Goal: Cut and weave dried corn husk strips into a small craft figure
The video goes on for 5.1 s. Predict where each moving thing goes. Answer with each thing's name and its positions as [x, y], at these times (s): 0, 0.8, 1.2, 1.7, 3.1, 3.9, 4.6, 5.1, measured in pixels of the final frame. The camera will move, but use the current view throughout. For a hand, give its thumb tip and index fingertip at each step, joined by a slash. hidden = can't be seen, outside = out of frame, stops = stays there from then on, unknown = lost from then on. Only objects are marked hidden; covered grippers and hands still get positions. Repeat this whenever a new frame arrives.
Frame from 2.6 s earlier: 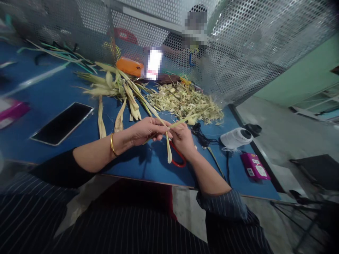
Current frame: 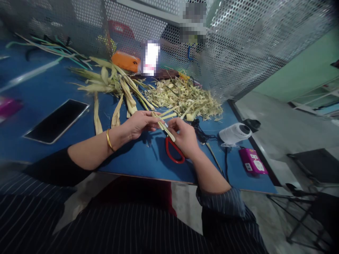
woven corn husk strips: [160, 121] [167, 126] [162, 120] [161, 119] [168, 128] [168, 124] [166, 123] [166, 122]
left hand: [162, 121]/[162, 117] [169, 130]/[172, 132] [167, 123]/[166, 125] [164, 121]/[164, 122] [170, 134]/[171, 135] [170, 127]/[170, 125] [168, 126]/[169, 125] [166, 125]/[167, 122]
right hand: [167, 128]/[166, 126] [171, 121]/[172, 126] [170, 122]/[171, 121] [165, 129]/[164, 130] [172, 122]/[175, 128] [173, 118]/[175, 124] [172, 121]/[172, 121] [170, 123]/[170, 128]

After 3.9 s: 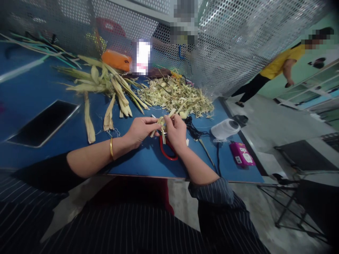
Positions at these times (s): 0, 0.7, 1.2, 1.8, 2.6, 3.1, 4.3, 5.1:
woven corn husk strips: [162, 123] [159, 121] [159, 121] [160, 126] [164, 136] [164, 135] [155, 121] [153, 120]
left hand: [163, 125]/[164, 123] [162, 124]/[163, 124] [159, 123]/[161, 120] [159, 127]/[161, 128] [159, 140]/[162, 144] [166, 138]/[161, 143] [160, 121]/[156, 125] [158, 121]/[156, 121]
right hand: [166, 117]/[168, 122] [165, 119]/[165, 120] [163, 122]/[164, 127] [163, 122]/[162, 119] [165, 119]/[166, 124] [166, 117]/[165, 123] [158, 130]/[152, 127] [150, 140]/[146, 139]

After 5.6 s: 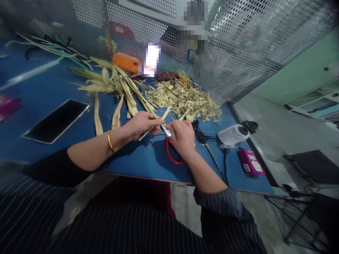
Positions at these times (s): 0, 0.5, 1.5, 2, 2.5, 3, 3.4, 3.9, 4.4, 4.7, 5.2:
woven corn husk strips: [160, 122] [166, 129] [168, 133] [162, 122] [163, 124] [161, 125] [162, 124] [162, 121] [168, 132] [167, 126] [164, 120]
left hand: [167, 120]/[161, 126] [171, 129]/[165, 134] [171, 137]/[160, 144] [165, 114]/[163, 127] [168, 125]/[164, 128] [166, 121]/[161, 126] [167, 123]/[164, 124] [166, 116]/[165, 125] [170, 134]/[167, 138] [169, 127]/[165, 134] [166, 117]/[168, 119]
right hand: [168, 124]/[169, 130] [171, 121]/[171, 128] [167, 123]/[170, 131] [171, 125]/[171, 129] [172, 125]/[172, 132] [162, 137]/[155, 135] [167, 137]/[160, 139] [178, 133]/[167, 128] [171, 122]/[176, 130] [177, 118]/[171, 125] [169, 126]/[167, 122]

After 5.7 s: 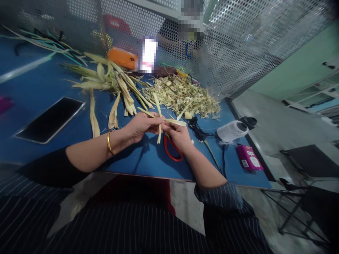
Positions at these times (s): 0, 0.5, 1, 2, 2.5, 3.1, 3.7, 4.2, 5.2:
woven corn husk strips: [161, 121] [163, 125] [160, 117] [162, 120] [163, 120] [166, 138] [163, 123] stops
left hand: [168, 121]/[165, 122] [170, 121]/[166, 127] [162, 122]/[164, 117] [162, 116]/[163, 118] [165, 118]/[166, 122] [170, 135]/[165, 144] [167, 122]/[166, 127] [167, 126]/[168, 125] [164, 125]/[164, 127]
right hand: [161, 126]/[159, 126] [172, 117]/[171, 120] [162, 123]/[163, 129] [166, 123]/[164, 121] [165, 122]/[163, 127] [168, 121]/[169, 125] [166, 127]/[164, 129] [163, 128]/[161, 129] [167, 128]/[160, 129]

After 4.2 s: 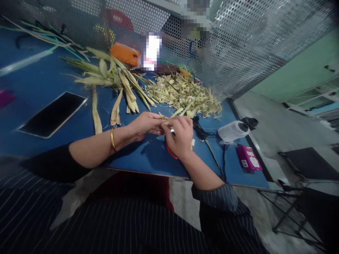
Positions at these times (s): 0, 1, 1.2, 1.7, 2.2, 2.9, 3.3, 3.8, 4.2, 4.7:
left hand: [170, 124]/[171, 124] [167, 123]/[167, 125] [168, 129]/[171, 133] [170, 121]/[167, 125] [167, 118]/[166, 120] [169, 123]/[168, 121] [168, 123]/[166, 120] [168, 124]/[168, 122] stops
right hand: [166, 126]/[163, 127] [170, 126]/[163, 127] [174, 120]/[173, 125] [175, 120]/[176, 117] [164, 125]/[163, 129] [171, 119]/[171, 122] [171, 122]/[171, 126] [170, 123]/[171, 127] [171, 124]/[173, 126] [169, 121]/[171, 126]

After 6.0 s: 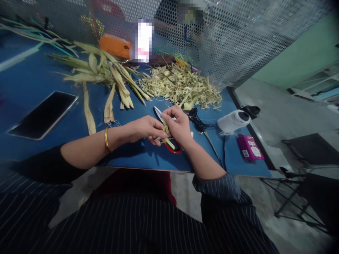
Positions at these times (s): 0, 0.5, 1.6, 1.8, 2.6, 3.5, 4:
woven corn husk strips: [166, 131] [167, 130] [156, 113] [157, 114] [157, 109] [163, 119] [163, 121]
left hand: [170, 136]/[166, 140] [170, 138]/[167, 141] [163, 113]/[157, 118] [165, 116]/[157, 120] [161, 107]/[161, 108] [167, 118]/[166, 124] [168, 117]/[161, 128]
right hand: [164, 114]/[165, 119] [165, 113]/[165, 117] [157, 126]/[150, 124] [156, 125]/[150, 124] [165, 117]/[165, 111] [168, 110]/[168, 117] [175, 107]/[175, 106]

